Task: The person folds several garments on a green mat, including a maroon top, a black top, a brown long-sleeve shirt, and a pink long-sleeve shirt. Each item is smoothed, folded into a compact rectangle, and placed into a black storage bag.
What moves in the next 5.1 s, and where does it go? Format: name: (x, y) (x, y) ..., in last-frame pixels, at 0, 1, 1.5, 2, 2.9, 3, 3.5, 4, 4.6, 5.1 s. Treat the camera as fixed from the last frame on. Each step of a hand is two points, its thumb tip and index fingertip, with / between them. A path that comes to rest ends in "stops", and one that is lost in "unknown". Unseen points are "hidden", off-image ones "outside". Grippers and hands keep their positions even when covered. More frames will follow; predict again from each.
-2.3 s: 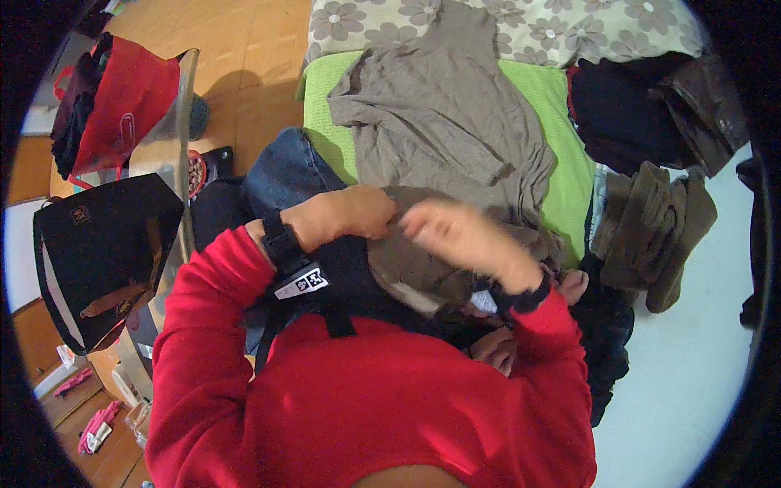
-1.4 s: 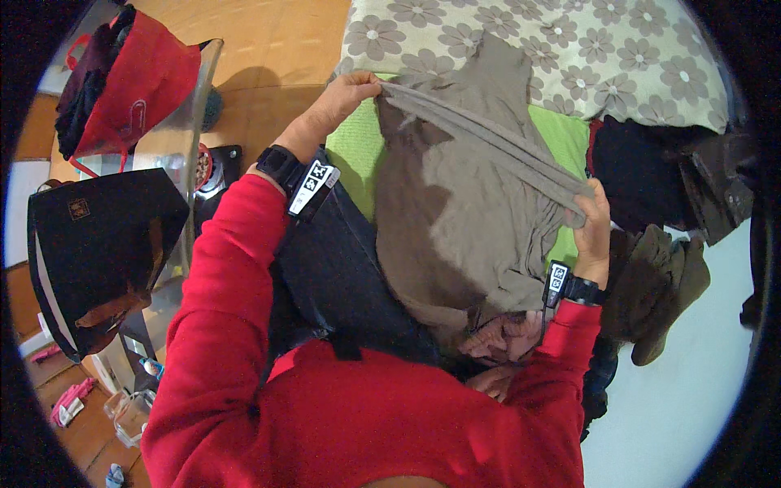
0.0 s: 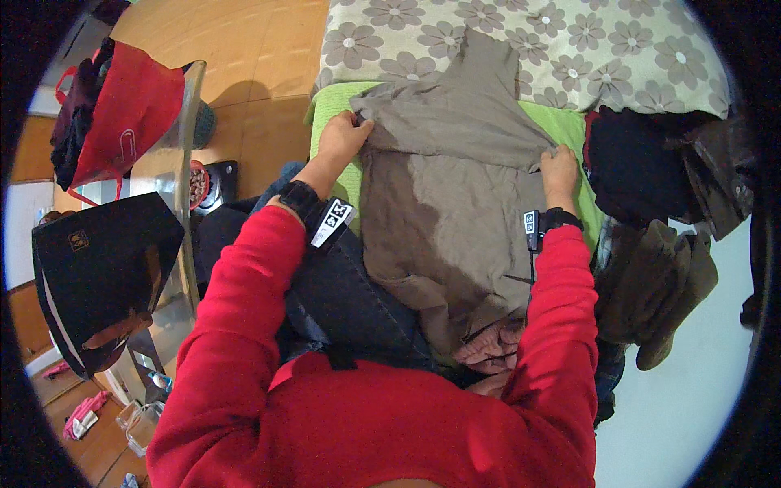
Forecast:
brown turtleneck shirt: (449, 195) (455, 192) (474, 194) (469, 180) (459, 190) (460, 193) (458, 191) (464, 202) (482, 207) (487, 201)
left hand: (372, 119)/(353, 124) (367, 124)/(343, 110) (387, 150)/(387, 119) (389, 163)/(390, 134) (397, 184)/(394, 156) (398, 186)/(394, 159) (396, 187)/(394, 158) (388, 186)/(390, 154) (404, 171)/(407, 140) (430, 155)/(460, 175)
right hand: (547, 152)/(557, 150) (492, 233)/(508, 216) (626, 241)/(617, 237) (650, 208)/(652, 207) (525, 131)/(530, 128) (523, 133)/(528, 127) (536, 115)/(545, 101) (515, 157)/(529, 137) (622, 262)/(622, 259) (505, 241)/(501, 220)

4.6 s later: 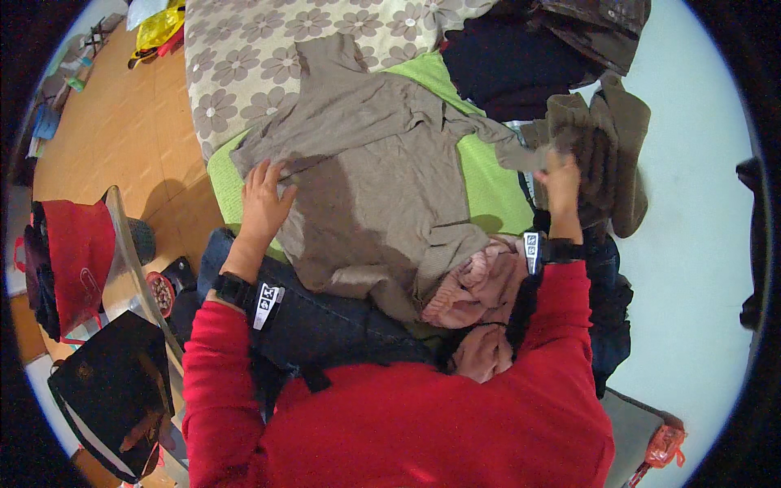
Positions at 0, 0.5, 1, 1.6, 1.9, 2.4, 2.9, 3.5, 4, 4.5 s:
brown turtleneck shirt: (370, 181) (363, 172) (366, 178) (360, 175) (355, 178) (342, 179) (358, 184) (351, 217) (349, 218) (321, 174)
left hand: (293, 187)/(283, 161) (295, 163)/(336, 164) (309, 212)/(302, 201) (271, 138)/(271, 144) (260, 157)/(258, 155) (302, 158)/(295, 128) (285, 194)/(274, 162) (322, 317)/(326, 310) (354, 356)/(360, 344) (310, 272)/(309, 254)
right hand: (549, 154)/(550, 152) (397, 198)/(383, 181) (444, 110)/(438, 106) (454, 81)/(456, 83) (431, 92)/(438, 89) (354, 139)/(344, 111) (425, 123)/(424, 97) (485, 242)/(481, 235) (489, 212)/(490, 209) (340, 50)/(346, 33)

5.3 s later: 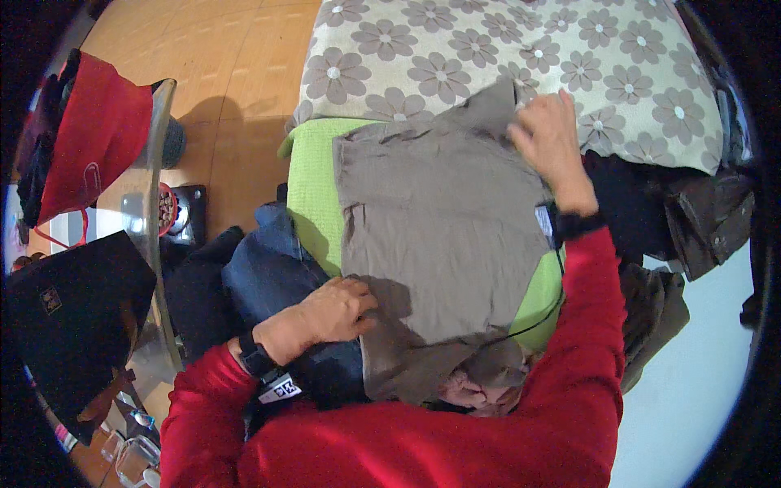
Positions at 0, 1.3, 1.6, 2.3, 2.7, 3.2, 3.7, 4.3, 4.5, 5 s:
brown turtleneck shirt: (442, 238) (428, 258) (436, 258) (447, 292) (450, 279) (447, 285) (449, 288) (457, 281) (460, 288) (476, 266)
left hand: (372, 326)/(371, 308) (365, 315)/(367, 299) (358, 311)/(357, 296) (376, 373)/(386, 357) (377, 332)/(377, 322) (358, 291)/(363, 284) (384, 296)/(374, 290) (378, 260)/(370, 261) (378, 286)/(369, 279) (361, 228)/(362, 230)
right hand: (516, 133)/(522, 123) (458, 221)/(474, 194) (485, 223)/(498, 211) (506, 351)/(522, 324) (503, 352)/(516, 333) (505, 361)/(517, 335) (513, 340)/(516, 329) (512, 371)/(518, 369) (515, 366)/(523, 365) (574, 277)/(571, 269)

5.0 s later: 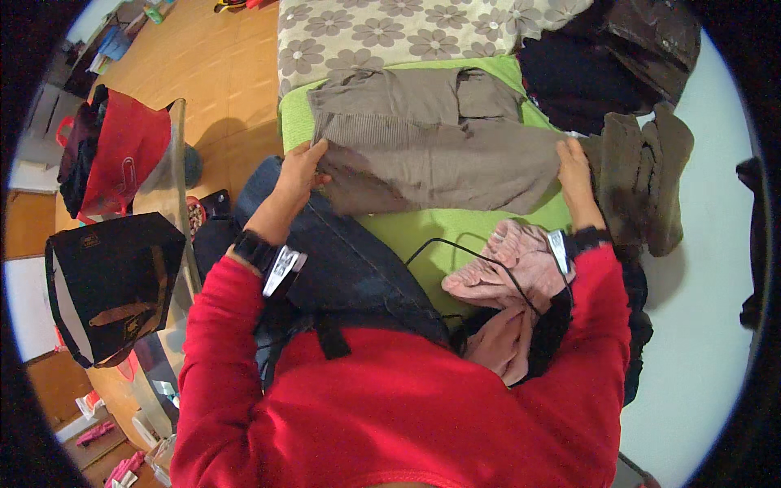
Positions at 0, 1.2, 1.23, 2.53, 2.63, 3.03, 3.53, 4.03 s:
brown turtleneck shirt: (433, 146) (416, 141) (417, 141) (416, 124) (407, 123) (407, 123) (418, 134) (405, 113)
left hand: (324, 144)/(330, 149) (353, 212)/(348, 191) (356, 218)/(354, 198) (338, 98)/(335, 77) (361, 111)/(359, 83) (370, 134)/(368, 104) (382, 136)/(380, 99) (417, 173)/(416, 133)
right hand: (558, 146)/(555, 144) (498, 222)/(490, 189) (499, 217)/(490, 188) (491, 95)/(488, 77) (466, 110)/(462, 84) (447, 133)/(447, 100) (517, 132)/(535, 130) (485, 86)/(480, 85)

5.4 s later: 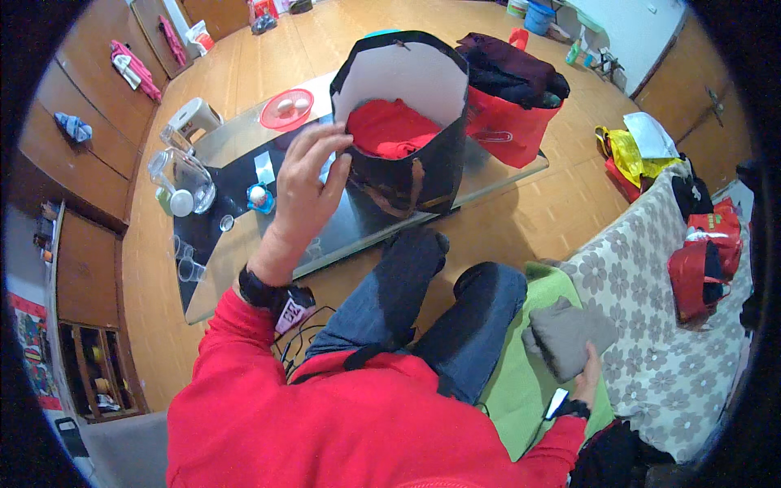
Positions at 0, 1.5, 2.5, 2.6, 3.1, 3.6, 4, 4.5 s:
brown turtleneck shirt: (569, 337) (402, 120) (417, 109) (426, 113) hidden hidden hidden hidden
left hand: (349, 160)/(354, 139) (360, 175)/(348, 157) (383, 101)/(382, 85) (393, 119)/(406, 92) (419, 99)/(434, 85) (488, 48)/(493, 36) (601, 338)/(604, 330) (486, 411)/(507, 406)
right hand: (591, 343)/(587, 338) (417, 125)/(403, 106) (519, 80)/(501, 46) (574, 168)/(566, 131) (503, 385)/(503, 374) (498, 437)/(505, 425) outside (517, 456)/(519, 458)

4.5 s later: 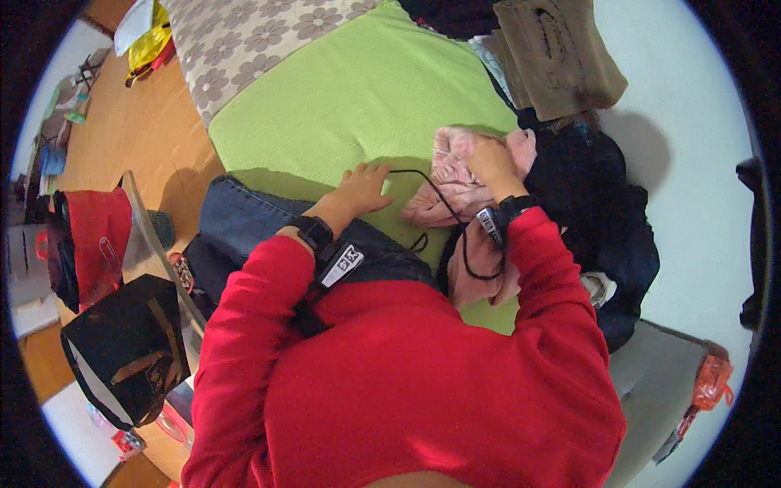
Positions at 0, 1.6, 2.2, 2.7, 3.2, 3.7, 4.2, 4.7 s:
pink fleece pants: (470, 201) (339, 131) (336, 31) outside outside (349, 124) (355, 115) (374, 125)

